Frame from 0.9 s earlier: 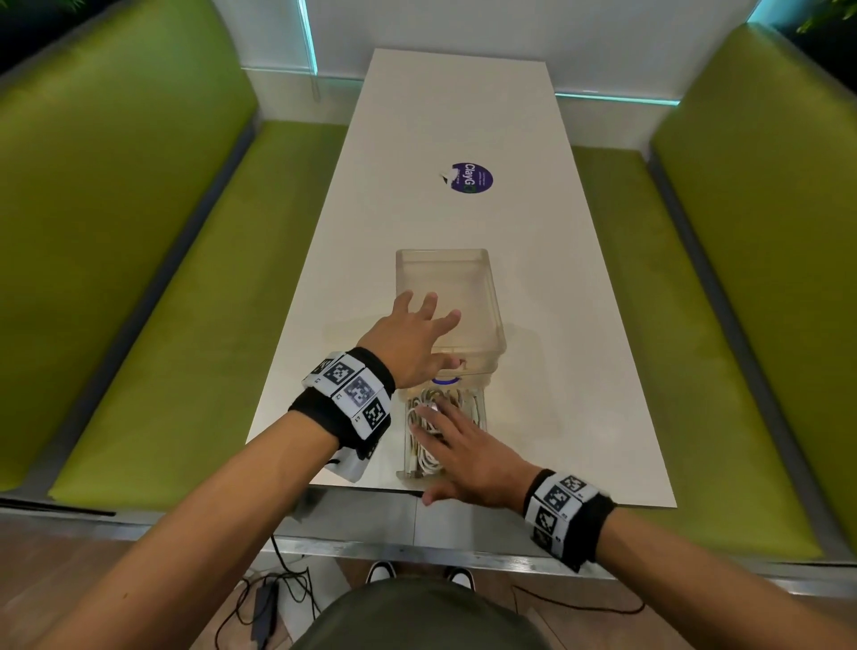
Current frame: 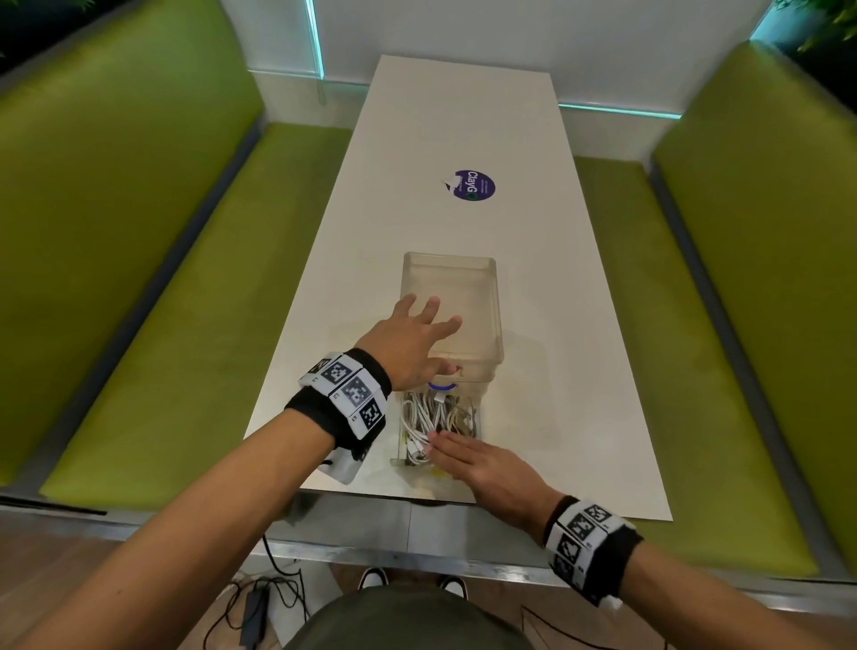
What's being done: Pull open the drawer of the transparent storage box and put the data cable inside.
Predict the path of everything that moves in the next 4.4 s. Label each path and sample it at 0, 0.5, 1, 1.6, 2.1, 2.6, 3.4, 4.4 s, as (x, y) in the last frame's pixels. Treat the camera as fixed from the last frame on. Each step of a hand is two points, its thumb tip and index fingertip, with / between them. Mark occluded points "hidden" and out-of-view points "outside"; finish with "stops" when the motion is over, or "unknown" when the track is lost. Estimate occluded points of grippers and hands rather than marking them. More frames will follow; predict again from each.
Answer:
transparent storage box drawer: (439, 433) (439, 421) (438, 417) (437, 415) (439, 415) (436, 411) (440, 410) (442, 404)
coiled white data cable: (433, 423) (425, 417) (428, 410) (431, 410) (432, 408) (428, 404) (435, 404) (427, 402)
right hand: (476, 472)/(429, 443) (445, 450)/(433, 414) (438, 437)/(418, 398) (462, 425)/(449, 418) (474, 429)/(460, 426) (476, 449)/(455, 421) (462, 466)/(450, 447) (438, 452)/(424, 420)

